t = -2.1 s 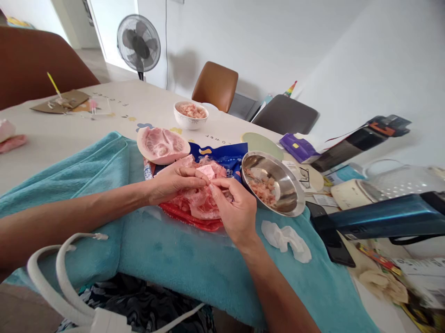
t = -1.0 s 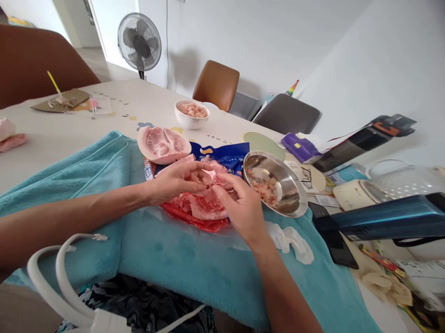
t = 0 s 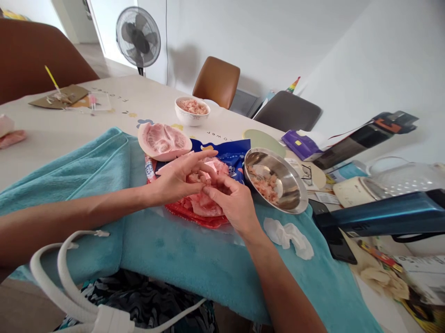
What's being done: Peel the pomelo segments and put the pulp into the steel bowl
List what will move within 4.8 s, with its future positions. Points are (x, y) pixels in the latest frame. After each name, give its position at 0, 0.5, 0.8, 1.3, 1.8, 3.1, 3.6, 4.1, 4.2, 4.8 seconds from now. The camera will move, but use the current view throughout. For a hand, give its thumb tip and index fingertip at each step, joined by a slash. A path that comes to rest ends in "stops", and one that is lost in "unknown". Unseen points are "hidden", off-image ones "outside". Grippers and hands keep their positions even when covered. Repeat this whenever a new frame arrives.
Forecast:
left hand: (209, 187)/(220, 154) (210, 188)/(220, 172) (213, 187)/(214, 187) (209, 190)/(205, 191) (204, 189)/(203, 190) (206, 189)/(220, 167) (208, 186)/(217, 166) (212, 182)/(220, 166) (210, 184)/(220, 167) (199, 194)/(216, 173)
right hand: (203, 187)/(204, 183) (212, 179)/(210, 184) (210, 181)/(209, 181) (209, 188)/(206, 189) (214, 186)/(212, 187) (256, 169)/(247, 168) (284, 167)/(281, 166) (219, 183)/(210, 174) (210, 187)/(199, 176) (212, 188)/(204, 190)

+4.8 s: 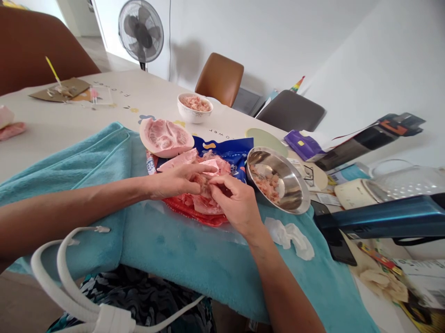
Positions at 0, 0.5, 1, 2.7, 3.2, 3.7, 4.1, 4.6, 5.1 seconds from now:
pink pomelo segment: (202, 183) (202, 183) (206, 182) hidden (199, 173) (201, 169) (200, 165) stops
right hand: (214, 186)/(206, 187) (212, 187)/(205, 187) (217, 180)/(216, 181) (282, 164)/(286, 166) (303, 172)/(297, 175) (213, 183)/(210, 172) (218, 182)/(217, 176) (221, 185)/(225, 177) (214, 185)/(216, 177)

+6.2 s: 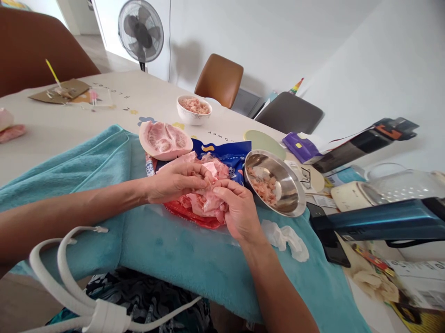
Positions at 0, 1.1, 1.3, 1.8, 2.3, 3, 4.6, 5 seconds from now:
pink pomelo segment: (207, 183) (207, 183) (206, 183) (206, 179) (201, 178) (202, 177) stops
left hand: (213, 185)/(212, 184) (215, 186)/(212, 186) (212, 183)/(210, 182) (207, 187)/(210, 179) (206, 186)/(213, 177) (213, 186)/(211, 181) (206, 179)/(214, 167) (209, 180)/(219, 173)
right hand: (213, 187)/(214, 191) (210, 188)/(207, 191) (209, 188)/(208, 190) (218, 180)/(212, 189) (219, 176)/(215, 177) (213, 178)/(212, 184) (262, 168)/(260, 164) (202, 179)/(208, 178)

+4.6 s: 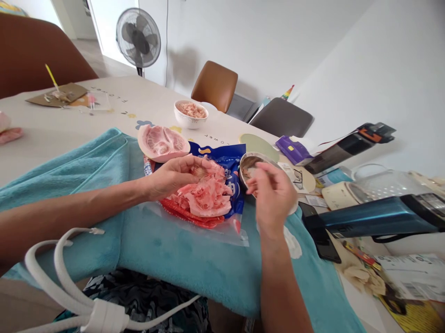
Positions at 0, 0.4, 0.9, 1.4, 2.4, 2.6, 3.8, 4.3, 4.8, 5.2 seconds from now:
pink pomelo segment: (198, 172) (200, 174) (202, 175) (203, 179) (200, 176) (200, 177) (201, 176) (203, 177) (205, 179) (206, 180)
left hand: (203, 179)/(210, 168) (206, 181)/(215, 174) (207, 181)/(211, 174) (207, 179)/(204, 180) (206, 179)/(203, 180) (206, 179)/(206, 181) (203, 178)/(203, 175) (207, 180)/(207, 178) stops
right hand: (255, 169)/(254, 165) (199, 179)/(205, 178) (205, 180)/(207, 193) (208, 189)/(208, 193) (229, 178)/(224, 175) (213, 185)/(206, 179) (275, 172)/(272, 167) (279, 170)/(277, 165) (270, 172)/(272, 162) (211, 186)/(209, 179)

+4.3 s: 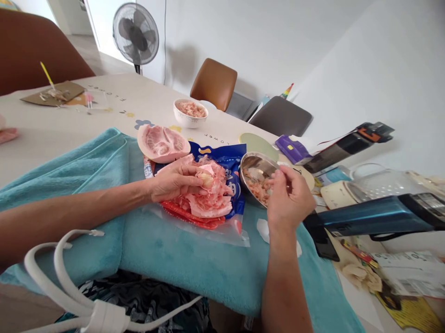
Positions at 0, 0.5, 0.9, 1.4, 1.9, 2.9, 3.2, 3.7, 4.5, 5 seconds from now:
pink pomelo segment: (205, 179) (207, 180) (208, 182) (208, 185) (206, 183) (207, 183) (210, 183) (208, 176) (209, 187) (206, 193)
left hand: (209, 181)/(209, 180) (210, 183)/(205, 180) (209, 184)/(208, 182) (209, 185)/(208, 184) (209, 185)/(208, 183) (207, 184)/(211, 181) (209, 185)/(215, 181) (208, 178)/(213, 172) (209, 185)/(213, 181) (210, 189)/(208, 190)
right hand: (281, 171)/(279, 166) (271, 173)/(274, 162) (212, 187)/(211, 180) (221, 179)/(218, 188) (226, 181)/(224, 180) (213, 189)/(211, 190) (216, 190)/(214, 190) (212, 186)/(209, 186) (209, 193)/(207, 181) (215, 189)/(205, 186)

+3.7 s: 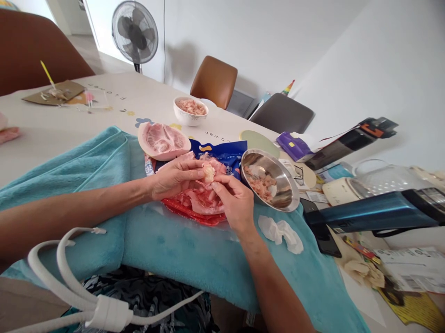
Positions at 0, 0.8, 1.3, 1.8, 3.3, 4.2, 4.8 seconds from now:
pink pomelo segment: (209, 173) (209, 183) (207, 189) (202, 190) (222, 175) (219, 173) (221, 169)
left hand: (208, 174)/(214, 168) (210, 181)/(214, 178) (211, 185)/(209, 186) (205, 190)/(208, 186) (235, 172)/(235, 175) (224, 174)/(230, 172) (226, 171)/(233, 167)
right hand: (213, 182)/(209, 182) (209, 190)/(207, 178) (216, 186)/(206, 183) (218, 179)/(215, 188) (237, 177)/(232, 173) (287, 171)/(286, 165) (266, 167)/(255, 163)

